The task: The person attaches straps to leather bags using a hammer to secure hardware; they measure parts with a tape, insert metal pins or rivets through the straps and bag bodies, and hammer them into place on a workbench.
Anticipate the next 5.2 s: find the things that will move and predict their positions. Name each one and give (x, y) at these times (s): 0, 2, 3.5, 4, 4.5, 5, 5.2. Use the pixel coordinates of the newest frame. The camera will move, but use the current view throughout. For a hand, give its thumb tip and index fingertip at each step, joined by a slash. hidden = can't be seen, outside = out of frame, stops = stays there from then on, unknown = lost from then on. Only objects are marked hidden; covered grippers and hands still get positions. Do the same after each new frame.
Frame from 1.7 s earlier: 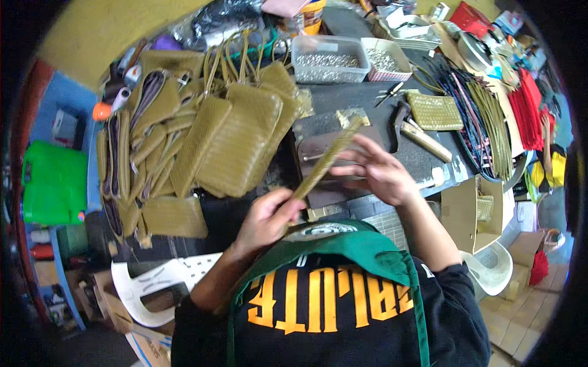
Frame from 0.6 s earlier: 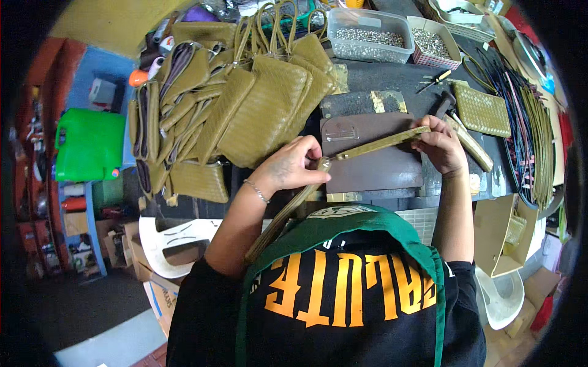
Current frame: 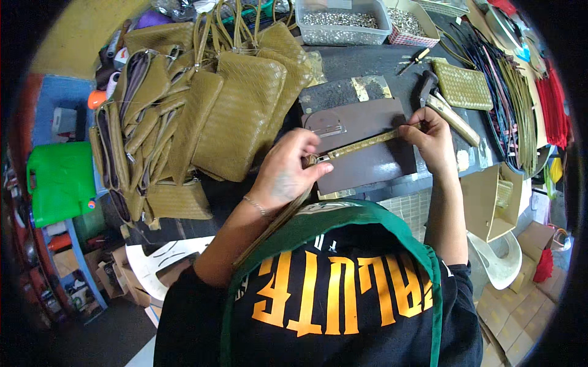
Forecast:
olive woven pouch with wrist strap: (280, 218) (315, 165) (267, 236) (266, 235) (277, 226) (278, 216) (277, 224)
metal rivet setter punch: (441, 98) (441, 98) (438, 91) (345, 137) (340, 153) (321, 161) (321, 160)
right hand: (400, 129)/(409, 127) (344, 168)/(338, 158) (443, 94)/(438, 84) (355, 146)/(354, 121) (350, 156)/(344, 133) (343, 165)/(322, 143) (343, 164)/(323, 140)

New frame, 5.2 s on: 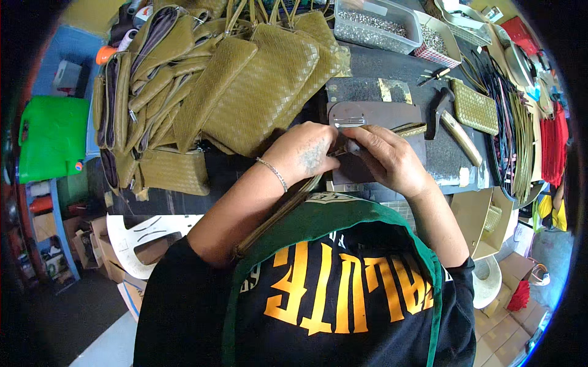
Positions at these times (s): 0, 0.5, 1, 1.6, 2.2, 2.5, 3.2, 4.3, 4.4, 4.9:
olive woven pouch with wrist strap: (280, 209) (268, 187) (268, 201) (269, 201) (286, 191) (284, 191) (280, 197) (282, 200) (284, 198) (301, 185)
wooden-handled hammer: (456, 131) (456, 131) (456, 131) (456, 131) (456, 131) (456, 131) (460, 140) (524, 196) (406, 180) (460, 135)
left hand: (332, 163)/(331, 143) (326, 160)/(333, 139) (331, 164)/(338, 150) (343, 168)/(349, 151) (346, 165)/(351, 153) (345, 167)/(350, 155) (348, 162)/(353, 154) (350, 161)/(352, 151) (349, 161)/(354, 150) (347, 155)/(348, 147)
right hand: (362, 157)/(350, 129) (360, 160)/(344, 134) (358, 162)/(345, 137) (354, 167)/(340, 142) (355, 171)/(347, 137) (355, 173)/(346, 139) (455, 134)/(460, 126) (478, 207)/(488, 174) (408, 196)/(423, 173) (453, 137)/(464, 122)

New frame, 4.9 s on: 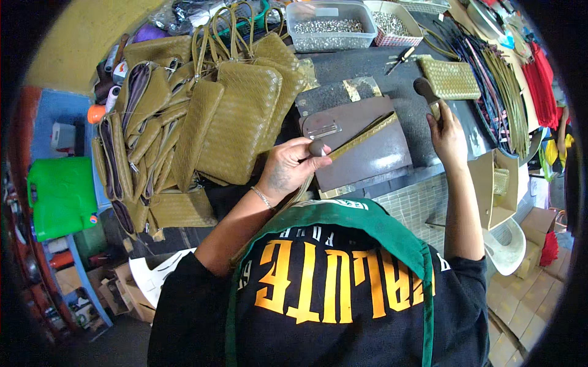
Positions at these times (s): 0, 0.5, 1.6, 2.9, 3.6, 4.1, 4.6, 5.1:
olive woven pouch with wrist strap: (292, 200) (286, 198) (275, 209) (287, 209) (309, 200) (318, 203) (333, 202) (331, 196)
wooden-handled hammer: (435, 110) (420, 106) (427, 116) stops
metal rivet setter punch: (315, 149) (300, 138) (283, 144) (279, 155) (318, 166) (304, 162) (317, 167) (315, 164)
left hand: (328, 162)/(327, 155) (310, 144)/(312, 145) (303, 157)/(297, 162) (304, 156)/(293, 163) (327, 174)/(314, 179) (331, 172)/(314, 176) (343, 176)/(328, 182) (337, 175)/(335, 171)
right hand: (431, 115)/(438, 96) (418, 113)/(416, 91) (333, 150)/(330, 141) (345, 173)/(349, 154) (363, 162)/(361, 148) (361, 156)/(342, 149) (361, 149)/(346, 156) (358, 163)/(350, 154)

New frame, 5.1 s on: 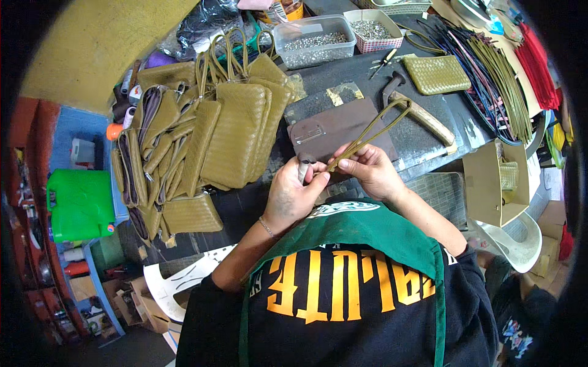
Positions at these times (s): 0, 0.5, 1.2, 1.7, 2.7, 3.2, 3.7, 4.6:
olive woven pouch with wrist strap: (320, 195) (319, 197) (325, 180) (384, 214) (505, 169) hidden hidden hidden
olive woven pouch with wrist strap: (199, 147) (199, 147) (199, 147) (199, 147) (197, 166) (304, 185) (310, 189) (273, 206)
metal rivet setter punch: (303, 166) (303, 167) (289, 178) (339, 120) (201, 136) (322, 212) (283, 165) hidden
left hand: (325, 175)/(322, 172) (326, 173)/(318, 177) (315, 184)/(307, 182) (358, 129)/(350, 125) (206, 137)/(196, 134) (330, 216)/(325, 205) (301, 174)/(286, 169) (260, 218)/(260, 216)
right hand: (342, 162)/(335, 155) (342, 162)/(336, 150) (325, 178)/(329, 157) (421, 212)/(415, 178) (504, 167)/(510, 167) (345, 120)/(340, 121) (312, 141)/(311, 130) (348, 123)/(346, 122)

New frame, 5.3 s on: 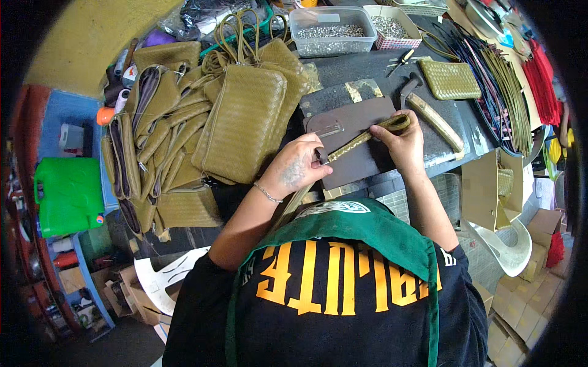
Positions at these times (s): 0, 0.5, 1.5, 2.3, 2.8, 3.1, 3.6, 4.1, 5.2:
olive woven pouch with wrist strap: (292, 204) (290, 210) (289, 196) (282, 208) (292, 205) (293, 202) (280, 196) (289, 193) (300, 195)
metal rivet setter punch: (321, 155) (312, 162) (310, 156) (300, 149) (307, 145) (303, 149) (299, 151) (316, 156) (321, 149)
left hand: (330, 171)/(319, 162) (326, 178)/(317, 168) (321, 170)/(314, 162) (309, 167)/(301, 155) (321, 156)/(316, 153) (319, 159)/(302, 162) (323, 170)/(297, 168) (324, 162)/(321, 155) (332, 157)/(331, 147)
right hand: (372, 128)/(389, 119) (373, 132)/(392, 120) (347, 166)/(333, 159) (351, 145)/(338, 139) (338, 154)/(331, 145) (334, 157)/(330, 149) (342, 158)/(335, 152) (349, 159)/(340, 149) (347, 157)/(336, 149)

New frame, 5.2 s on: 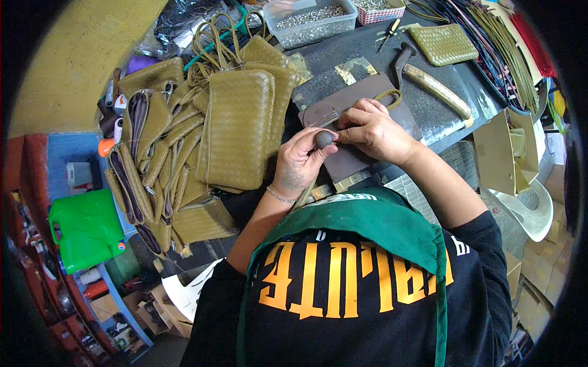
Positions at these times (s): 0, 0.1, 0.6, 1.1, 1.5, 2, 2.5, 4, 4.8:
olive woven pouch with wrist strap: (303, 196) (305, 196) (305, 195) (313, 192) (310, 198) (312, 196) (311, 199) (298, 209) (301, 205)
wooden-handled hammer: (431, 87) (431, 87) (423, 78) (392, 118) (443, 113) (393, 133) (404, 115) (416, 73) (416, 73)
metal rivet setter punch: (322, 140) (323, 138) (326, 136) (332, 136) (335, 136) (332, 140) (335, 138) (285, 149) (282, 150)
left hand: (336, 147)/(333, 137) (335, 147)/(332, 137) (338, 146)/(333, 137) (342, 145)/(338, 137) (342, 146)/(337, 135) (348, 146)/(342, 134) (342, 148)/(338, 138) (306, 156)/(309, 155) (303, 156)/(300, 157)
right hand: (352, 144)/(339, 138) (352, 142)/(339, 136) (432, 91)/(433, 72) (405, 144)/(402, 99) (433, 156)/(435, 109) (402, 153)/(404, 118) (409, 135)/(407, 102) (336, 144)/(332, 147) (332, 132)/(333, 131)

